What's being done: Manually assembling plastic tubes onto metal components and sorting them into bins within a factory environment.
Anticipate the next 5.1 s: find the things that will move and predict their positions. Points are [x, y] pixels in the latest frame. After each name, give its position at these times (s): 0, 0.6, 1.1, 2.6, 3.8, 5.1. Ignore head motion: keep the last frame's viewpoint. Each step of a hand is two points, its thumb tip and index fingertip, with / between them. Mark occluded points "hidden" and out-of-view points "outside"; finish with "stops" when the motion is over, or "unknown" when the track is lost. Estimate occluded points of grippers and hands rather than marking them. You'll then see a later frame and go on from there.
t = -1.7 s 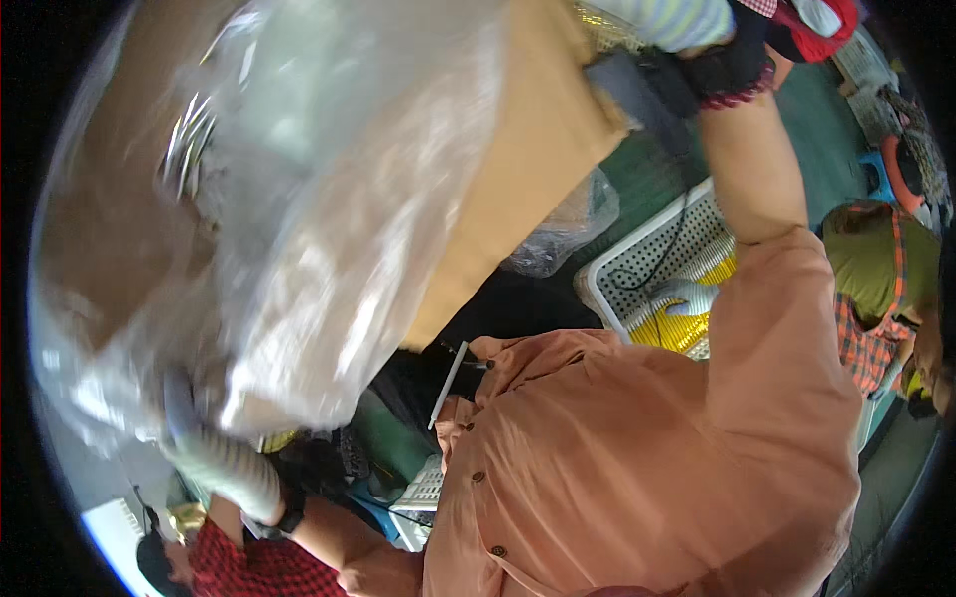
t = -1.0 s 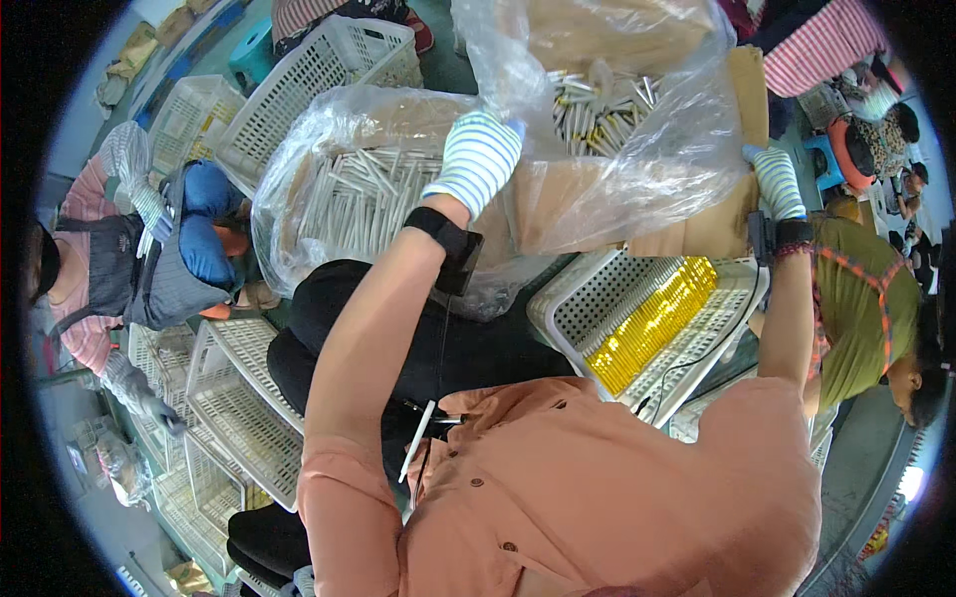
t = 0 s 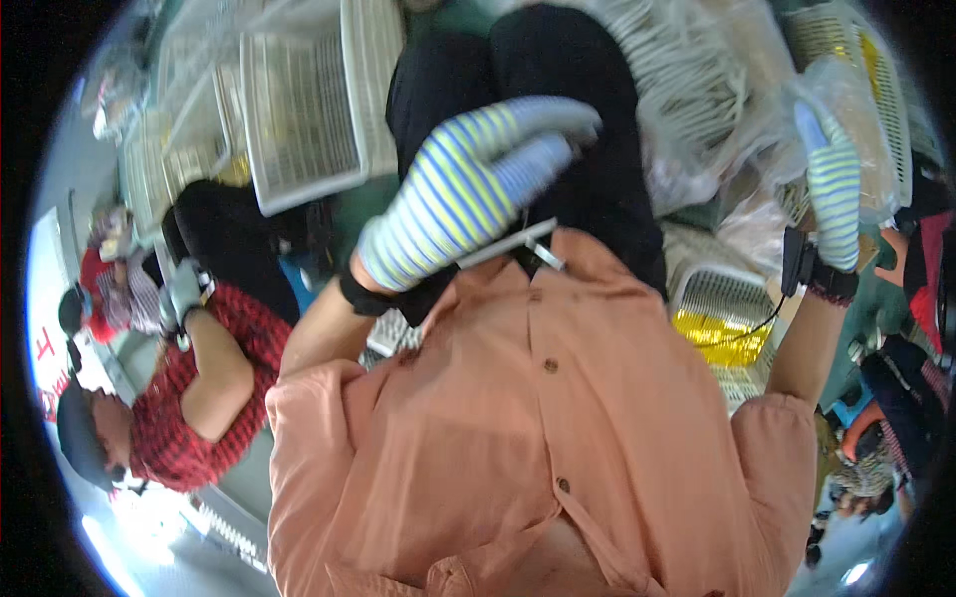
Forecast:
white plastic tube: [508, 243] [532, 251] [442, 197] hidden [512, 240] [456, 238]
bunch of gold-tipped metal tubes: hidden hidden hidden [655, 229] [601, 261] hidden
left hand: [558, 149]/[584, 120] [519, 266]/[518, 253] [444, 214]/[464, 203] [567, 274]/[575, 259] [556, 271]/[554, 252] [456, 236]/[480, 236]
right hand: [799, 119]/[795, 108] [595, 224]/[579, 204] [538, 259]/[545, 252] [678, 194]/[653, 202] [588, 280]/[584, 249] [568, 287]/[569, 275]

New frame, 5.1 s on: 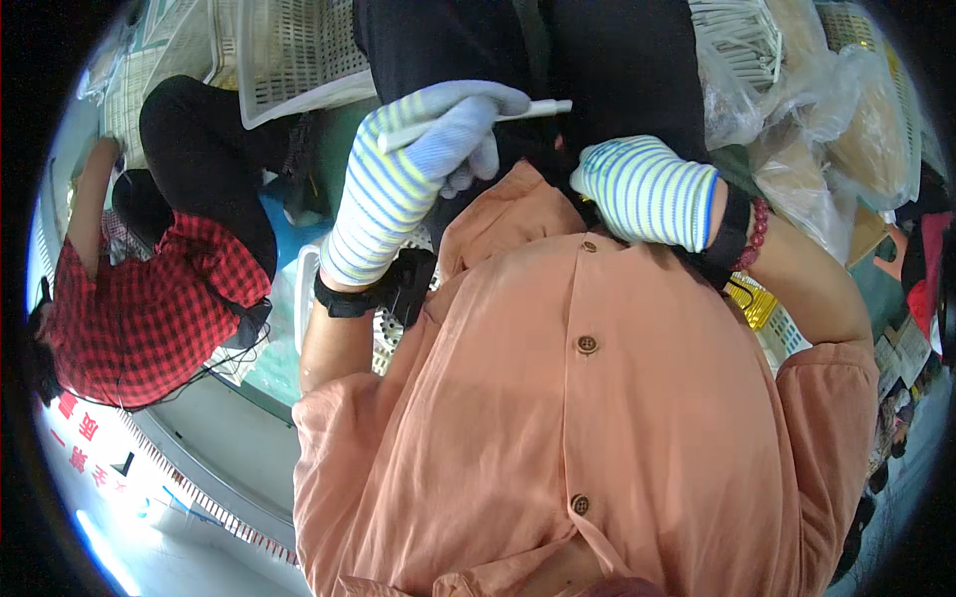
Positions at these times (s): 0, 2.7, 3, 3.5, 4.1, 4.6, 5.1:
white plastic tube: [475, 124] hidden hidden [435, 90] hidden hidden hidden
bunch of gold-tipped metal tubes: hidden [710, 199] [844, 147] hidden hidden hidden outside
silver metal tube: hidden [440, 25] [474, 51] [372, 24] [358, 252] hidden hidden
left hand: [484, 103]/[512, 115] [440, 49]/[423, 61] [454, 70]/[437, 70] [375, 53]/[377, 52] [371, 269]/[379, 263] [438, 347]/[436, 338] [454, 344]/[452, 331]
right hand: [601, 205]/[601, 192] [683, 211]/[653, 195] [827, 128]/[817, 99] [806, 73]/[810, 53] [727, 32]/[729, 17] outside outside

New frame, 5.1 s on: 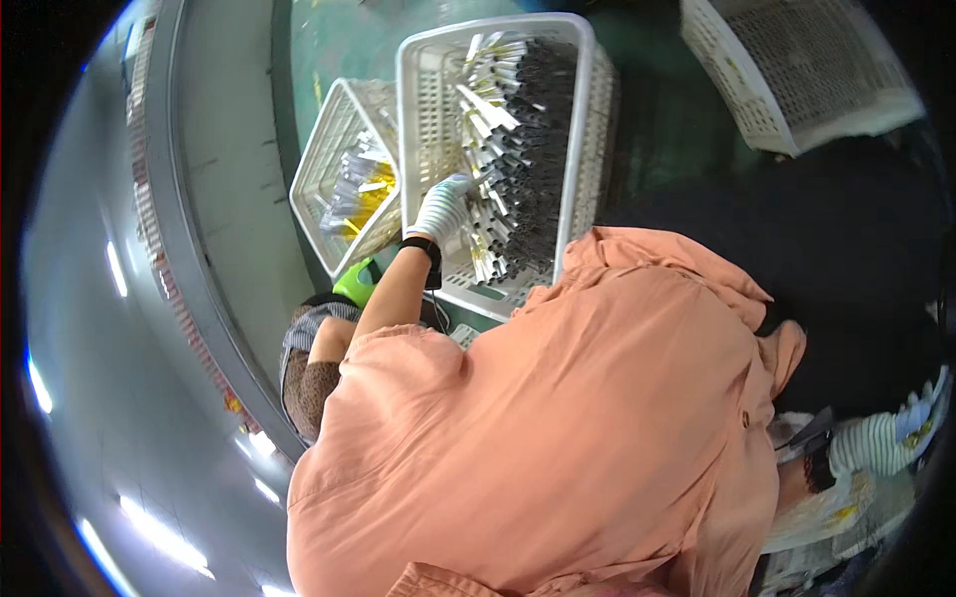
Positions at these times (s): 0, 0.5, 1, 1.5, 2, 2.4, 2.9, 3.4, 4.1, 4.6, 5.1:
bunch of gold-tipped metal tubes: [919, 433] [868, 467] [830, 373] [840, 347] [863, 473] [814, 392] [829, 382] [812, 373] hidden hidden hidden
white plastic tube: hidden hidden hidden hidden [887, 455] [884, 301] [845, 314] [813, 346] [898, 182] [889, 196] [899, 177]
gold-tipped metal tube: hidden hidden hidden hidden hidden hidden hidden hidden [922, 195] [903, 201] [912, 182]
left hand: [457, 200]/[471, 190] [435, 100]/[450, 99] [945, 283]/[945, 309] [914, 398]/[908, 419] [864, 459]/[889, 450] [874, 322]/[892, 309] [839, 313]/[861, 311] [804, 329]/[823, 323] [897, 201]/[889, 196] [885, 219]/[872, 199] [887, 213]/[873, 177]

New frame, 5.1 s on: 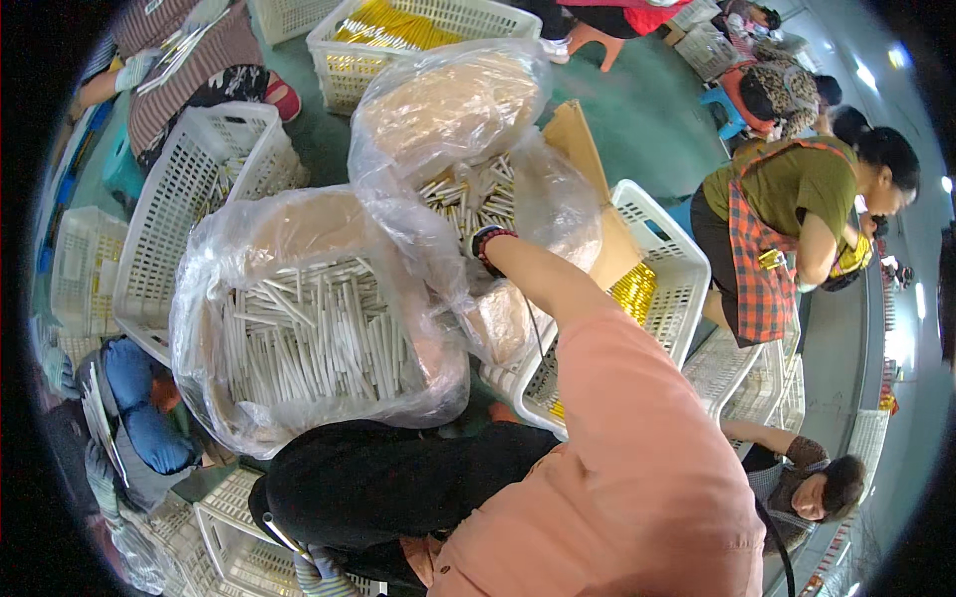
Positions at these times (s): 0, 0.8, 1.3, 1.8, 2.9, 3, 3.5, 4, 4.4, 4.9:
white plastic tube: [303, 555] [368, 480] [362, 523] [359, 557] [384, 592] [396, 587] outside hidden hidden hidden
gold-tipped metal tube: [281, 534] [372, 407] [337, 455] [306, 523] [386, 576] [392, 582] outside [556, 587] hidden hidden
few gold-tipped metal tubes: hidden [463, 300] [483, 297] [398, 514] [377, 555] [382, 549] [336, 469] [313, 488] [281, 474] [259, 542]
left hand: [318, 537]/[316, 531] [400, 464]/[338, 410] [328, 502]/[307, 469] [385, 550]/[354, 525] [411, 591]/[376, 578] [416, 587]/[381, 581] outside [557, 586]/[550, 583] [559, 581]/[559, 578] [461, 589]/[452, 581]
right hand: [478, 262]/[482, 248] [400, 410]/[384, 414] [444, 379]/[417, 369] [386, 540]/[365, 509] [386, 575]/[369, 551] [397, 569]/[376, 534] [347, 472]/[347, 466] [336, 493]/[335, 474] [324, 490]/[322, 459] [284, 529]/[266, 555]

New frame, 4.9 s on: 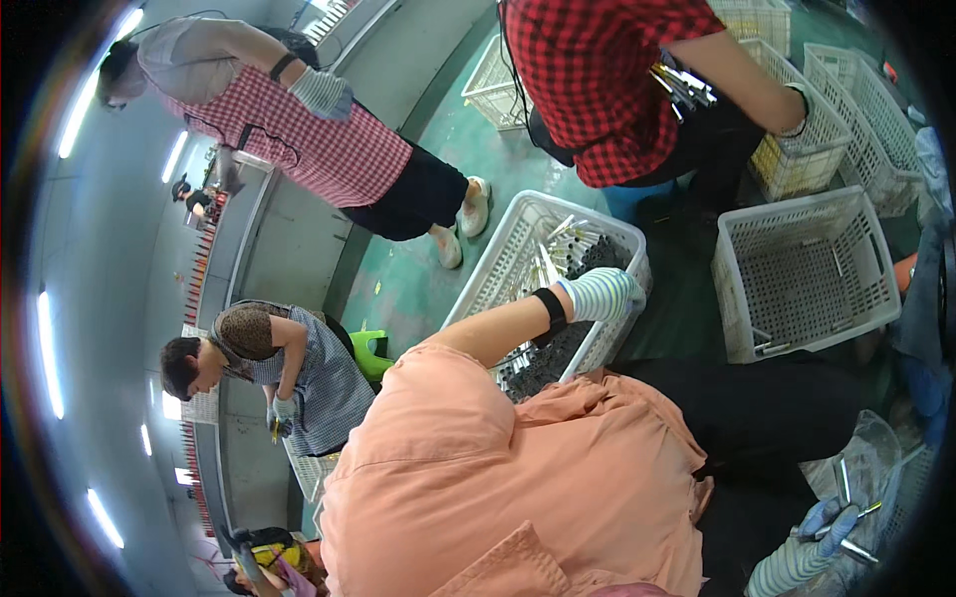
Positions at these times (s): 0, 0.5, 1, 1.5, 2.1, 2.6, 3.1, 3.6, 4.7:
few gold-tipped metal tubes: [848, 519] [854, 452] [822, 461] [828, 468] [779, 501] [791, 494] [819, 494] [794, 472] [816, 528]
left hand: [627, 306]/[641, 305] [810, 480]/[857, 437] [804, 388]/[806, 382] [760, 388]/[768, 367] [783, 439]/[790, 433] [789, 450]/[783, 453] [794, 482]/[803, 472] [792, 465]/[803, 454] [815, 465]/[827, 444]
right hand: [826, 520]/[851, 507] [856, 443]/[855, 416] [832, 457]/[837, 418] [819, 449]/[821, 420] [771, 495]/[758, 472] [772, 493]/[789, 469] [815, 475]/[836, 470] [772, 472]/[809, 461] [807, 524]/[815, 529]

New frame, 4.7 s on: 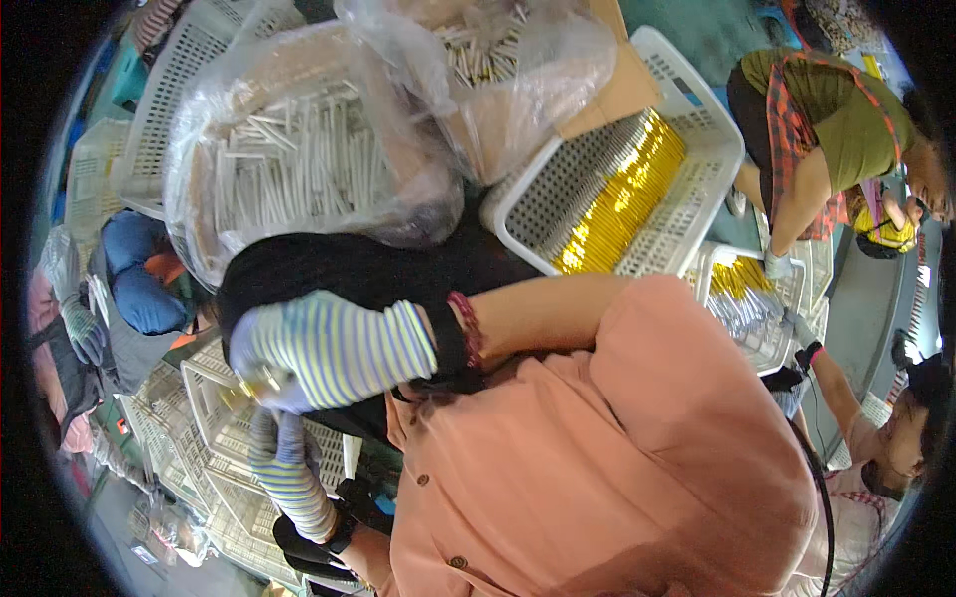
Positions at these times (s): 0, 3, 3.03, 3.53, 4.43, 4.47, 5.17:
handful of gold-tipped metal tubes: hidden hidden hidden hidden [359, 383] [366, 386] [391, 407]
left hand: [290, 411]/[280, 397] [227, 381]/[238, 376] [228, 376]/[239, 371] [252, 365]/[248, 346] [317, 404]/[315, 401] [320, 404]/[319, 402] [184, 364]/[186, 346]
right hand: [274, 405]/[256, 369] [599, 134]/[599, 125] [596, 145]/[596, 134] [622, 86]/[610, 81] [381, 397]/[360, 384] [383, 397]/[363, 385] [404, 407]/[388, 391]

